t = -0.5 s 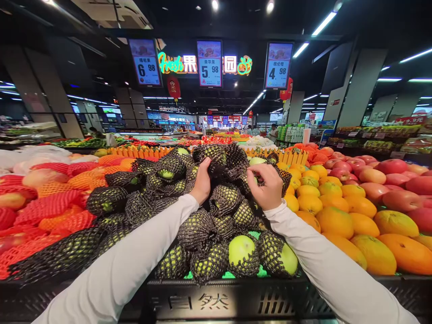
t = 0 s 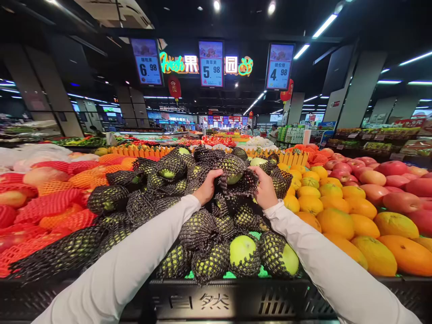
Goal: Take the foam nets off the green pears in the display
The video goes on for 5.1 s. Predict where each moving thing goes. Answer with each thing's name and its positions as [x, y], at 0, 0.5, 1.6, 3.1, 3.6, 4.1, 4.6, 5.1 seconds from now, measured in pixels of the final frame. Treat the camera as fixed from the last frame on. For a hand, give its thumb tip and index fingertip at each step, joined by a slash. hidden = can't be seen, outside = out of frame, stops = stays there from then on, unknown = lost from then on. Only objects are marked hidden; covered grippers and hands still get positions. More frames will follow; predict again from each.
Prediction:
green pear: [232, 169] [226, 172] [245, 172] [206, 156] [204, 140] hidden hidden hidden
black foam net: [232, 171] [227, 170] [245, 172] [206, 155] [204, 139] hidden hidden hidden
left hand: [219, 169]/[220, 174] [215, 169]/[210, 168] [237, 175]/[231, 166] [220, 163]/[198, 150] [217, 149]/[193, 133] [210, 157]/[212, 143] [222, 148]/[221, 145] [221, 145]/[223, 143]
right hand: [249, 180]/[244, 173] [245, 181]/[241, 174] [238, 186]/[249, 172] [225, 212]/[225, 181] stops

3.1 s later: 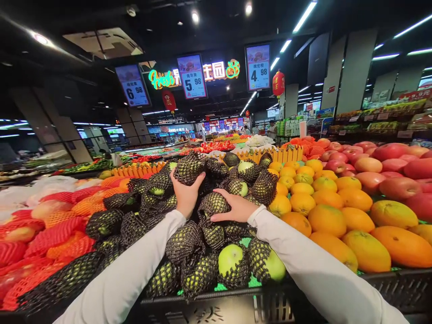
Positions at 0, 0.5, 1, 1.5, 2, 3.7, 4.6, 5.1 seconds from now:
green pear: [189, 169] [185, 154] hidden hidden hidden hidden hidden hidden
black foam net: [189, 168] [185, 153] hidden hidden hidden hidden hidden hidden
left hand: [203, 174]/[181, 165] [200, 160]/[174, 149] [200, 166]/[201, 152] [211, 156]/[210, 153] [208, 153]/[211, 151] [217, 187]/[220, 182] [219, 190]/[215, 169] [216, 192]/[213, 164]
right hand: [211, 222]/[211, 190] [210, 224]/[212, 191] [209, 226]/[212, 192] [208, 225]/[212, 193] [209, 225]/[212, 193] [209, 226]/[212, 193] [210, 215]/[215, 196] [221, 191]/[228, 172]

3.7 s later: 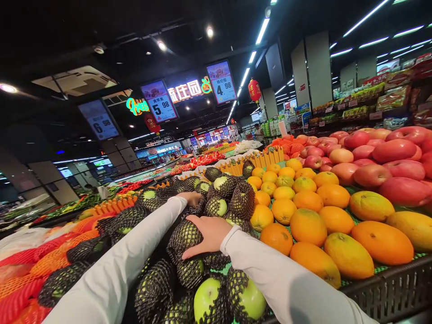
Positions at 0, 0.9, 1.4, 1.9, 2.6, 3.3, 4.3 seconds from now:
green pear: hidden [186, 204] [180, 208] [202, 203] [207, 198] [176, 237] [197, 207]
black foam net: hidden hidden hidden hidden [169, 201] [169, 210] [154, 217]
left hand: [199, 208]/[203, 201] [192, 216]/[187, 193] [185, 222]/[179, 190] [178, 215]/[172, 192] [164, 212]/[159, 202] [171, 218]/[162, 199] [128, 207]/[149, 207]
right hand: [180, 264]/[186, 221] [182, 249]/[190, 223] [194, 217]/[202, 193] [190, 220]/[207, 190] [198, 210]/[210, 181] [176, 254]/[168, 218] [191, 219]/[194, 192]

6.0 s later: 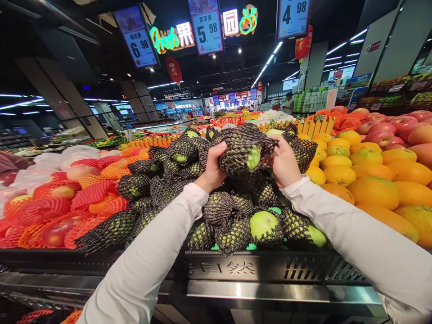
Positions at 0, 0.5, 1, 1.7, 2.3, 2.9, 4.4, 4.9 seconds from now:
green pear: [246, 153] [239, 145] [241, 149] [249, 149] [245, 145] [270, 136] hidden hidden
black foam net: [240, 150] [238, 145] [249, 148] [247, 148] [245, 145] [270, 136] hidden hidden
left hand: [215, 139]/[230, 150] [215, 136]/[227, 137] [253, 153]/[243, 138] [236, 138]/[228, 142] [252, 154]/[242, 139] [247, 155]/[242, 127] unknown
right hand: [258, 145]/[259, 144] [265, 146]/[261, 138] [250, 167]/[250, 140] [249, 165]/[257, 139] [246, 172]/[262, 123] [251, 155]/[291, 118] [239, 184]/[240, 156] [239, 185]/[239, 156]

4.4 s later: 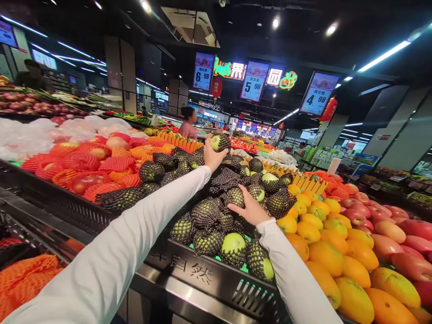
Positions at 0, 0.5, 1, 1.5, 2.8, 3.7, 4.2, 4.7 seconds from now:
green pear: hidden hidden hidden hidden hidden hidden [249, 165] [249, 144]

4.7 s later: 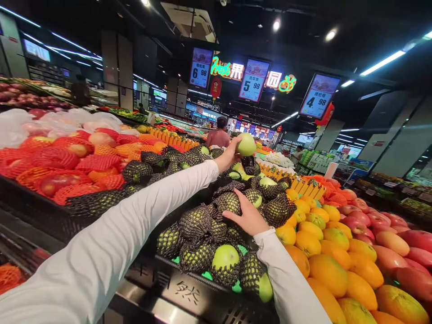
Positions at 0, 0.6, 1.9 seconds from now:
green pear: [246, 145] [233, 179] [235, 178]
left hand: [239, 138]/[244, 145] [237, 182]/[237, 174] [230, 176]/[238, 173]
right hand: [223, 212]/[233, 188] [232, 200]/[235, 195] [246, 194]/[244, 195]

